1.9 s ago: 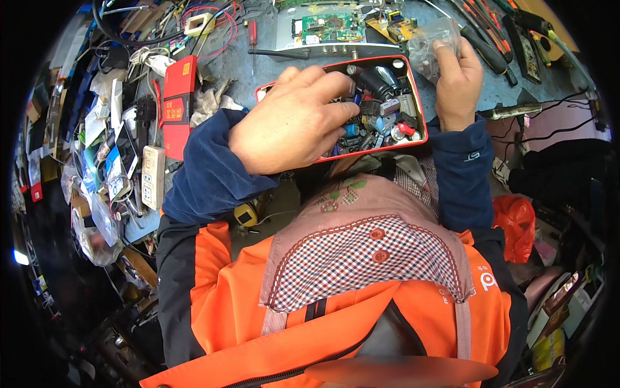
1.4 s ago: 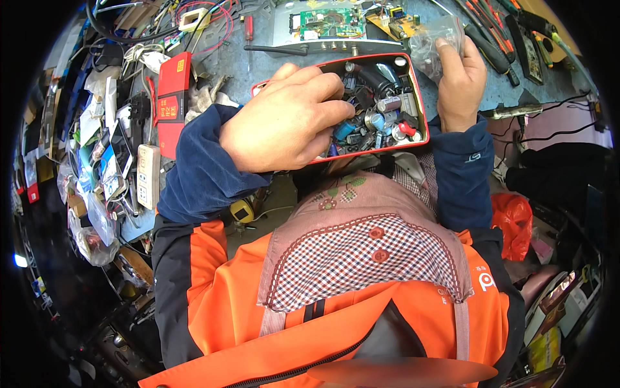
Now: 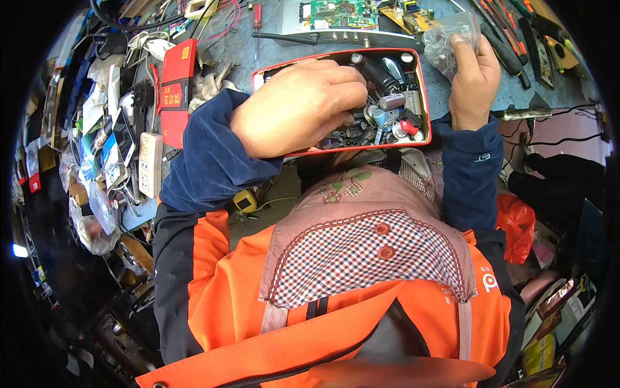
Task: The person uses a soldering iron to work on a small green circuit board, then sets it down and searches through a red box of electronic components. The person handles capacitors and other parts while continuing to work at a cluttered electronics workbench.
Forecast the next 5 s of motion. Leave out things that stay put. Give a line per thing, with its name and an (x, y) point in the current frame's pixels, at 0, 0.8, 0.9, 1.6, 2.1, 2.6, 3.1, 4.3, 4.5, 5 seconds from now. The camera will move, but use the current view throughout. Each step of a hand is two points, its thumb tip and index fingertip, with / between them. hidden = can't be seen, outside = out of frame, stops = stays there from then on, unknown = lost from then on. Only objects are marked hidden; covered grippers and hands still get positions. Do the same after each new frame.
left hand: (341, 114)/(356, 101) (324, 132)/(324, 120) (325, 131)/(325, 119) (325, 114)/(337, 98) (331, 114)/(340, 103) (327, 113)/(335, 101) (320, 110)/(323, 94) (325, 104)/(333, 91) (316, 111)/(314, 105) (329, 116)/(355, 98)

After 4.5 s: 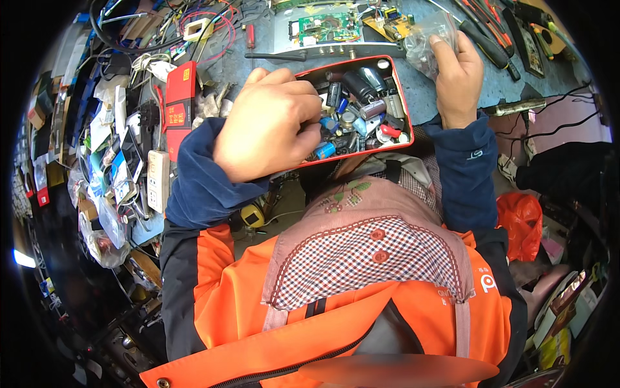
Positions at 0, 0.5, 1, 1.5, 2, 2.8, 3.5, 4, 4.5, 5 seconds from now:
clear plastic bag of small parts: (428, 45) (427, 45) (426, 44) (428, 44) (429, 45) (420, 48) (417, 52) (421, 50) (428, 49) (428, 47)
small dark capacitor: hidden hidden hidden hidden hidden hidden hidden (332, 74) (315, 55) (318, 55)
left hand: (309, 125)/(306, 120) (321, 129)/(343, 110) (332, 137)/(345, 111) (313, 118)/(324, 99) (313, 112)/(313, 98) (319, 90)/(325, 79) (312, 97)/(319, 84) (320, 81)/(326, 65) (309, 64)/(324, 45) (312, 66)/(321, 45)
right hand: (433, 36)/(426, 36) (432, 36)/(425, 36) (433, 36)/(425, 35) (434, 35)/(427, 34) (435, 37)/(427, 36) (426, 38)/(421, 42) (422, 42)/(419, 49) (425, 41)/(420, 44) (432, 40)/(426, 37) (432, 39)/(426, 37)

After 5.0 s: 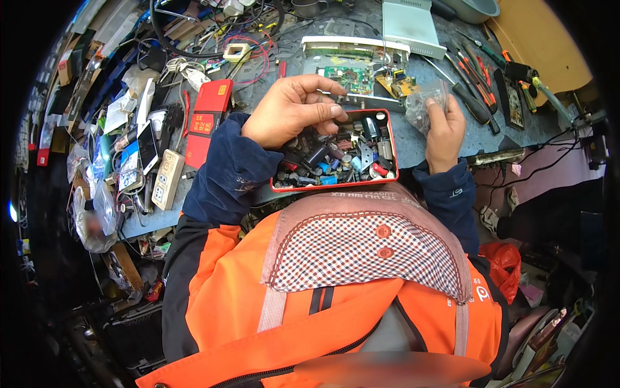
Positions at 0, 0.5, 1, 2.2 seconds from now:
left hand: (335, 109)/(343, 94) (352, 149)/(375, 140) (313, 153)/(325, 143) (353, 174)/(340, 163)

